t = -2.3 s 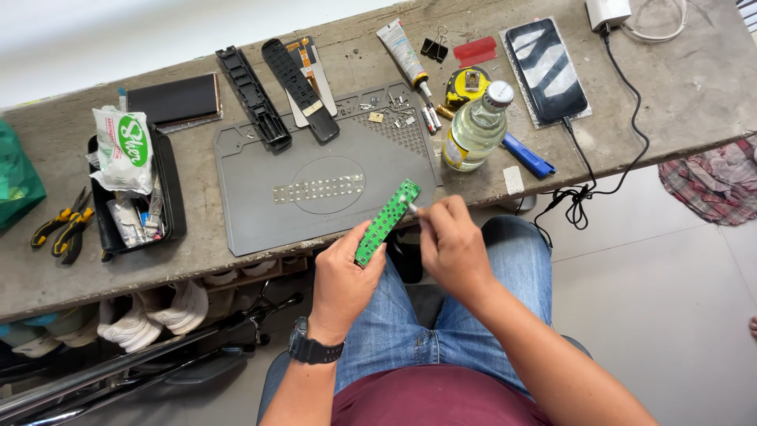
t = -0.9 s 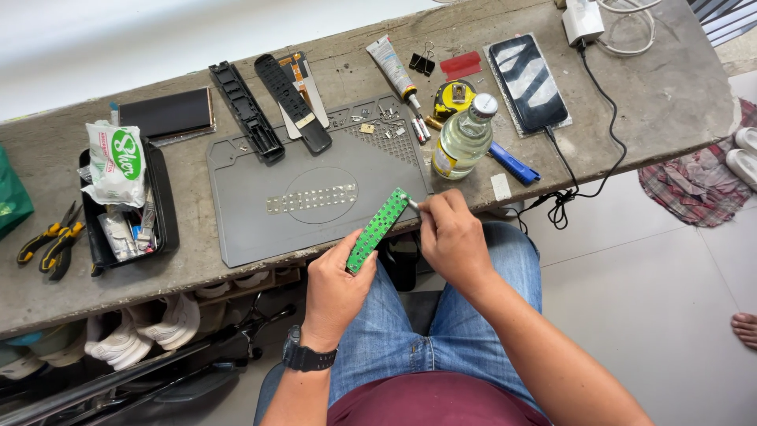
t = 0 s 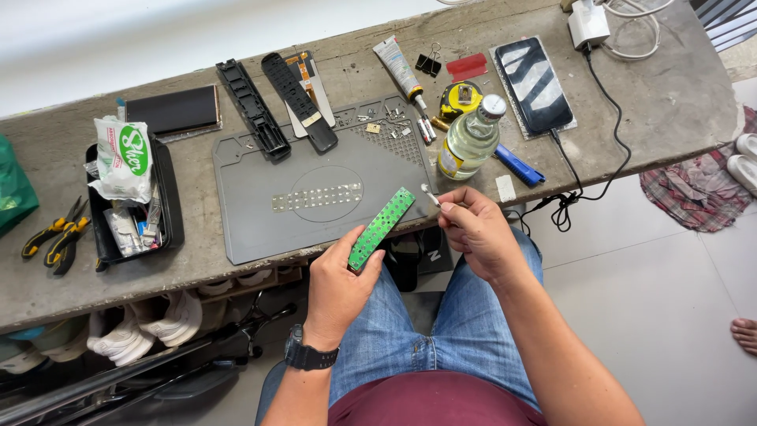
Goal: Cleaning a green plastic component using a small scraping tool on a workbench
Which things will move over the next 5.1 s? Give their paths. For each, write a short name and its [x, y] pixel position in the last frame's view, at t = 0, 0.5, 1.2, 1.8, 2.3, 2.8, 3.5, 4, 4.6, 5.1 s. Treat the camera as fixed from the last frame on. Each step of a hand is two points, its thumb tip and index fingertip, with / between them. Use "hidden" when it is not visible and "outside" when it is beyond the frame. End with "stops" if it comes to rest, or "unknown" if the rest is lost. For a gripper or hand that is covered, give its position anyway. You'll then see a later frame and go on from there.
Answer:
small white-tipped scraping tool: [434, 200] [417, 207] [420, 198] [412, 206] [409, 206] [406, 209] [399, 211] [396, 214] [382, 234] [395, 225]
right hand: [442, 206]/[439, 200] [429, 213]/[423, 208] [434, 205]/[430, 202] [421, 211]/[418, 209] [420, 210]/[417, 208] [416, 214]/[412, 211] [413, 218]/[408, 215] [409, 220]/[406, 216] [391, 243]/[389, 239] [406, 227]/[397, 223]

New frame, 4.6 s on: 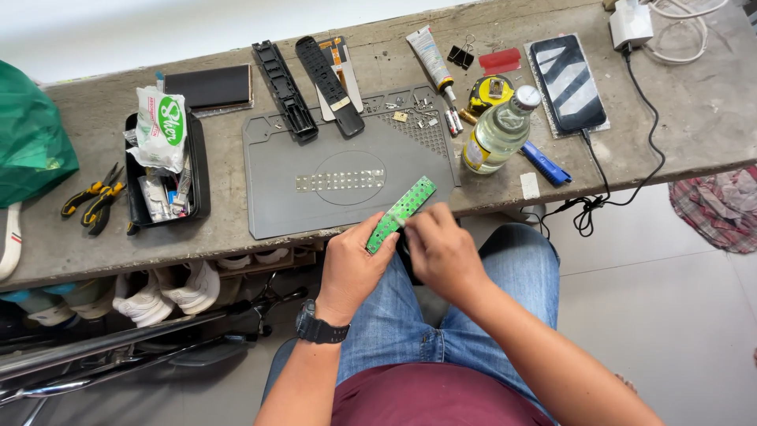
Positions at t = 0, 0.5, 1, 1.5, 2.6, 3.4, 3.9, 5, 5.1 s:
small white-tipped scraping tool: [402, 221] [416, 212] [426, 208] [399, 212] [409, 214] [405, 211] [409, 208] [426, 192] [418, 197]
right hand: [410, 231]/[409, 226] [427, 215]/[418, 211] [438, 209]/[429, 206] [412, 219]/[407, 212] [417, 223]/[414, 213] [413, 217]/[408, 210] [417, 213]/[413, 208] [435, 195]/[431, 193] [425, 203]/[422, 200]

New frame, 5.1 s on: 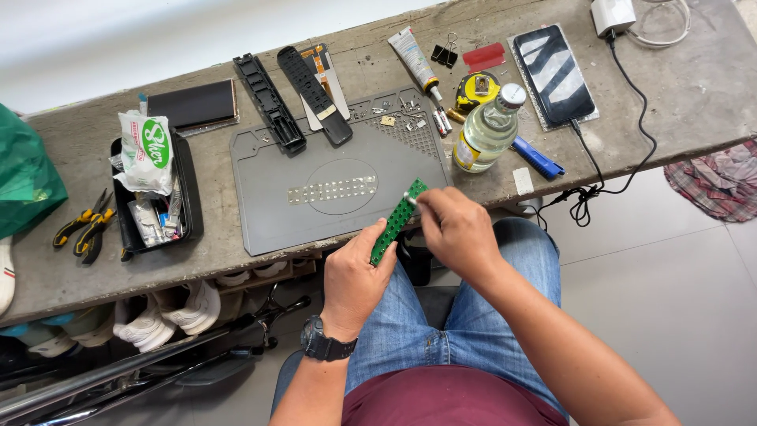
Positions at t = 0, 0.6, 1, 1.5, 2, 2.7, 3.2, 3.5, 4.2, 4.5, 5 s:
small white-tipped scraping tool: [413, 201] [426, 187] [430, 181] hidden hidden [434, 205] [431, 204] [429, 198] [432, 201] [430, 200] [429, 190]
left hand: [394, 242]/[387, 224] [395, 243]/[390, 224] [392, 243]/[385, 221] [386, 239]/[376, 215] [375, 239]/[369, 214] [385, 224]/[382, 203] stops
right hand: [420, 206]/[417, 204] [433, 192]/[431, 193] [439, 186]/[438, 184] [714, 111]/[697, 112] [527, 338]/[537, 348] [444, 208]/[442, 205] [441, 208]/[440, 207] [439, 204]/[437, 201] [440, 207]/[438, 202] [439, 207]/[437, 204] [438, 191]/[438, 193]

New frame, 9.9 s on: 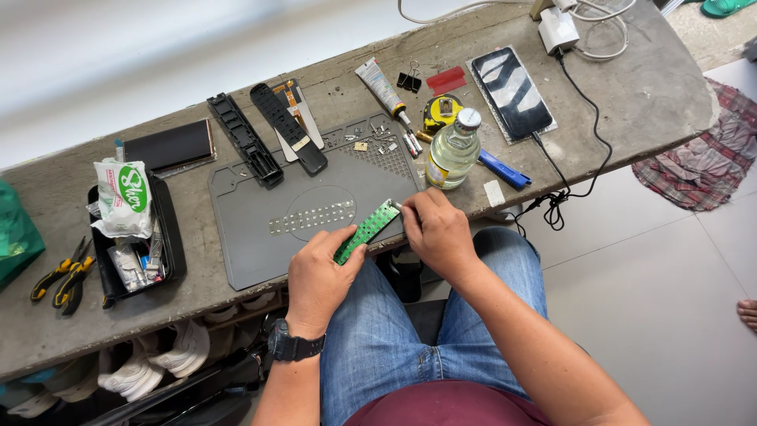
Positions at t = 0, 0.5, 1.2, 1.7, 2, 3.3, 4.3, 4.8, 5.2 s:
green circuit board: [367, 231] [365, 232] [365, 232] [366, 232] [366, 232] [365, 231] [366, 231] [383, 242] [474, 268]
small white-tipped scraping tool: [397, 206] [396, 211] [394, 212] [395, 209] [395, 208] [393, 209] [394, 204] outside outside
left hand: [364, 247]/[356, 230] [364, 247]/[357, 231] [363, 248]/[356, 231] [363, 248]/[356, 231] [364, 248]/[356, 230] [362, 247]/[355, 230] [364, 246]/[357, 228] [381, 255]/[375, 232] [468, 286]/[468, 259]
right hand: [403, 208]/[406, 209] [401, 212]/[406, 214] [401, 210]/[406, 213] [401, 212]/[407, 214] [401, 211]/[406, 213] [399, 210]/[402, 211] [402, 209]/[403, 208] outside outside

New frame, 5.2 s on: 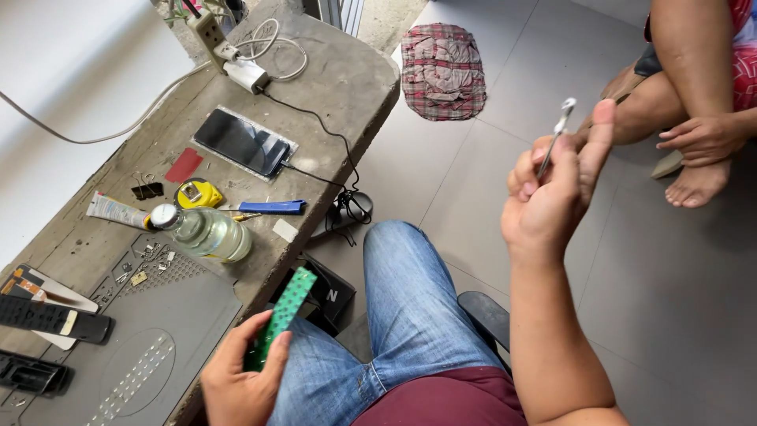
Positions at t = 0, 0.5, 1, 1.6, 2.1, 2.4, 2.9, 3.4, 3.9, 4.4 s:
green circuit board: [280, 317] [310, 299] [271, 342] [226, 356] [200, 367] [191, 368] [198, 360] stops
small white-tipped scraping tool: [556, 137] [473, 156] [373, 182] [279, 285] [249, 304] [237, 308] [204, 324] [201, 327] [199, 336] [197, 339]
left hand: [286, 336]/[270, 314] [310, 328]/[320, 308] [285, 367]/[271, 332] [251, 361]/[224, 344] [220, 371]/[195, 354] [210, 373]/[175, 354] [213, 371]/[185, 348] stops
right hand: [565, 140]/[606, 103] [471, 167]/[456, 157] [377, 194]/[359, 185] [286, 293]/[280, 293] [258, 308]/[256, 308] [244, 307]/[237, 308] [214, 319]/[204, 318] [216, 327]/[212, 327] [216, 334]/[212, 335] [213, 338]/[215, 338]

